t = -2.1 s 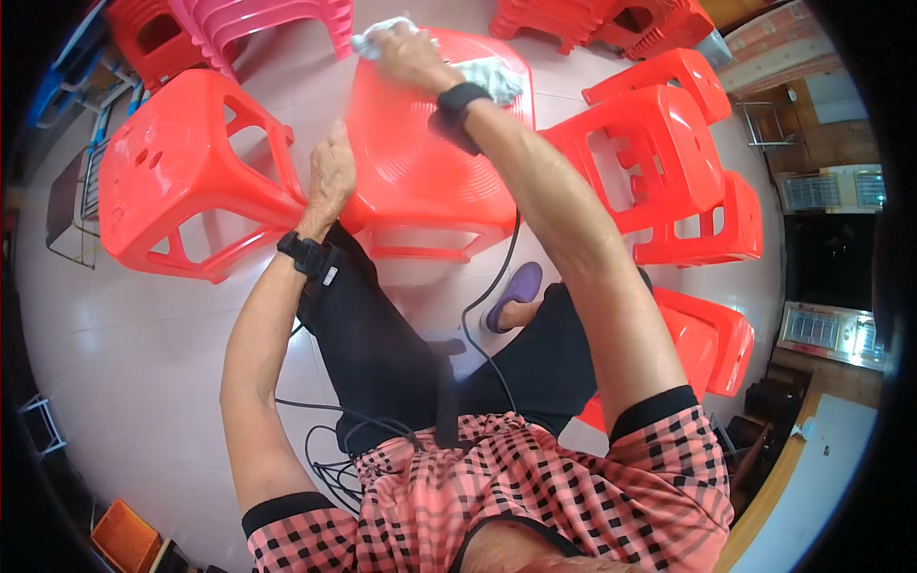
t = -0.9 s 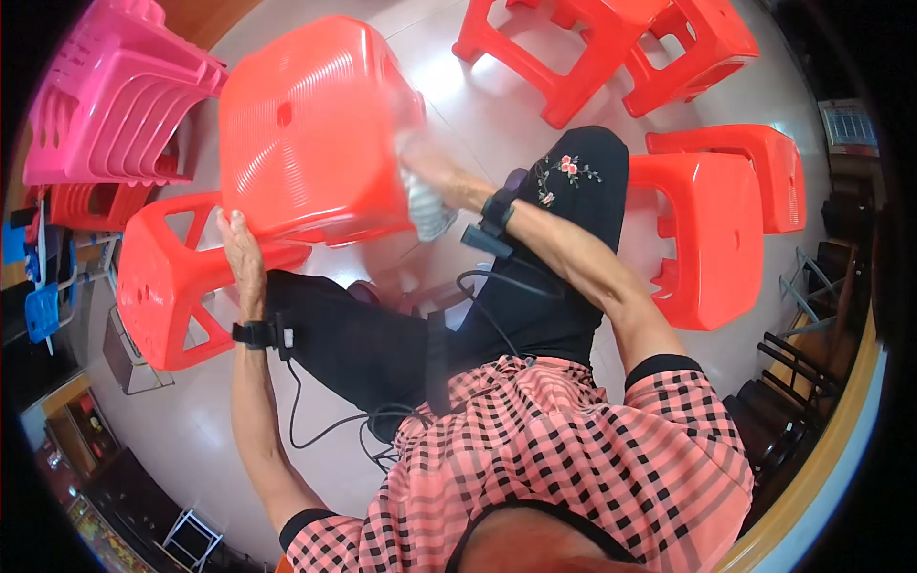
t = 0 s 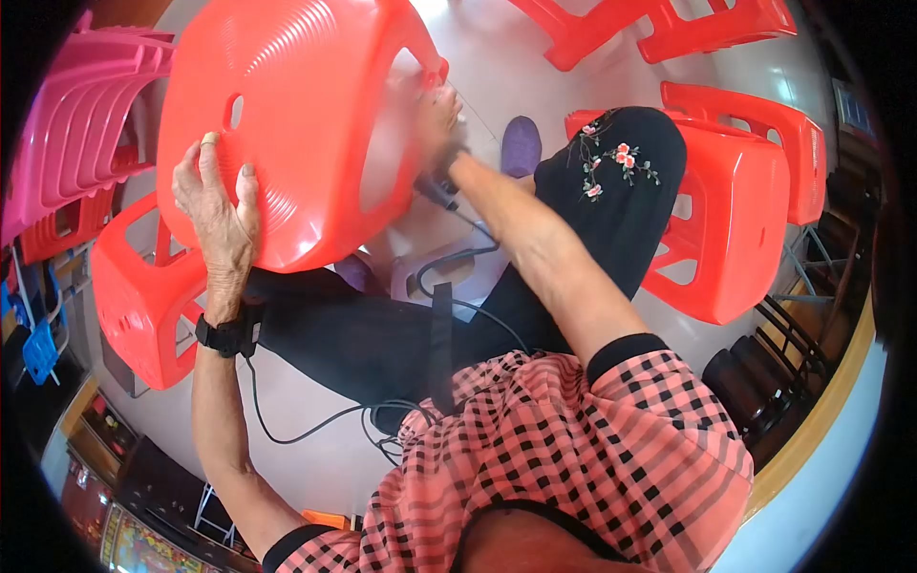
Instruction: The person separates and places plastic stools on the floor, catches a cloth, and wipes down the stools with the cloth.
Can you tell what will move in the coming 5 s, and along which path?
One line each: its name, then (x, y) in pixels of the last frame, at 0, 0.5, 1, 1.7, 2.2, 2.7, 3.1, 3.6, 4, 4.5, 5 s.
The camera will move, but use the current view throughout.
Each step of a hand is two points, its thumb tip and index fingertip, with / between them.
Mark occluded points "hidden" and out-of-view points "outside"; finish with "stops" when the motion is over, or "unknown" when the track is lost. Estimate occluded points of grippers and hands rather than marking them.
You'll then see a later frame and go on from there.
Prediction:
red plastic stool: (294, 126) (285, 129) (282, 132) (299, 104) (312, 111) (290, 113) (277, 121) stops
gray and white striped cloth: (415, 122) (416, 225) (402, 145) (437, 50) (433, 33) (424, 58) (445, 86) (446, 69) (422, 51) (424, 44) (430, 45)
left hand: (247, 167)/(212, 133) (244, 161)/(209, 129) (246, 161)/(211, 128) (228, 154)/(204, 129) (227, 155)/(207, 128) (206, 162)/(184, 130) (198, 169)/(179, 137) stops
right hand: (432, 90)/(438, 91) (416, 179)/(411, 185) (412, 139)/(412, 146) outside outside outside (407, 28)/(404, 24) (453, 5)/(451, 17) (428, 9)/outside (424, 17)/outside (421, 12)/outside

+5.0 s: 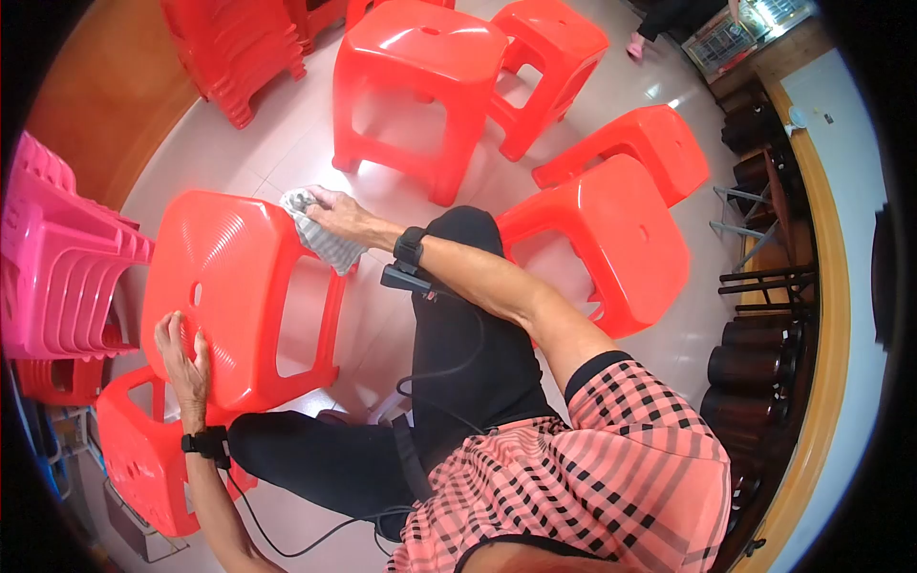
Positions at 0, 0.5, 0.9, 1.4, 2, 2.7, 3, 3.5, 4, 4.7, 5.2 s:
red plastic stool: (236, 301) (238, 297) (239, 297) (233, 298) (238, 289) (235, 283) (235, 270) (243, 272) (235, 263) (217, 292) (216, 317)
gray and white striped cloth: (322, 231) (320, 224) (325, 227) (312, 207) (326, 239) (309, 251) (345, 273) (233, 165) (298, 221) (354, 290) (289, 291)
left hand: (195, 336)/(177, 313) (195, 336)/(178, 314) (196, 334)/(180, 311) (189, 356)/(160, 342) (191, 359)/(165, 352) (229, 302)/(204, 280) (228, 302)/(203, 279) (230, 305)/(205, 281) (226, 303)/(203, 279) (228, 303)/(201, 283) (226, 302)/(199, 285)
right hand: (309, 210)/(300, 197) (315, 196)/(310, 196) (326, 185)/(315, 199) (304, 190)/(305, 177) (298, 207)/(299, 210) (291, 231)/(302, 208) (336, 256)/(340, 248) (242, 184)/(240, 155) (304, 231)/(300, 221) (350, 292)/(350, 283) (263, 271)/(261, 242)

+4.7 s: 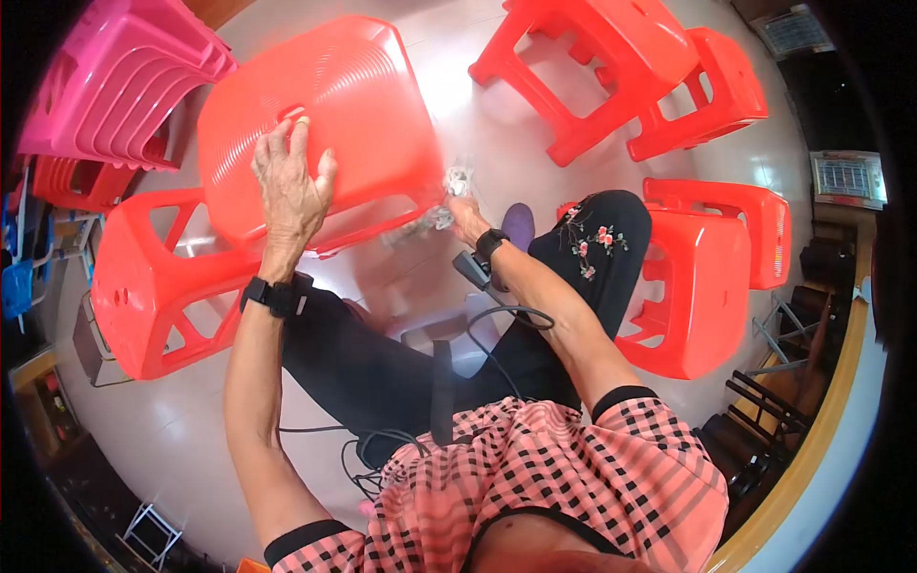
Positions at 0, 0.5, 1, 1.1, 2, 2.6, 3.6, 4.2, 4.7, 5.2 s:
red plastic stool: (318, 139) (303, 166) (313, 154) (309, 156) (312, 150) (292, 176) (315, 146) (297, 158) (285, 167) (272, 172)
gray and white striped cloth: (446, 201) (414, 176) (403, 74) (413, 72) (428, 82) (407, 119) (405, 136) (413, 160) (423, 223) (325, 142)
left hand: (326, 157)/(303, 121) (325, 154)/(300, 122) (330, 158)/(304, 122) (331, 161)/(306, 125) (290, 173)/(285, 136) (288, 192)/(264, 157) (287, 194)/(271, 151) (290, 194)/(268, 154) stops
right hand: (441, 201)/(444, 192) (398, 139)/(410, 107) (360, 29)/(361, 12) (372, 27)/(365, 9) (399, 48)/(415, 31) (398, 93)/(406, 83) (411, 127)/(415, 139) (418, 168)/(415, 153) (416, 219)/(417, 208) (332, 197)/(329, 138)

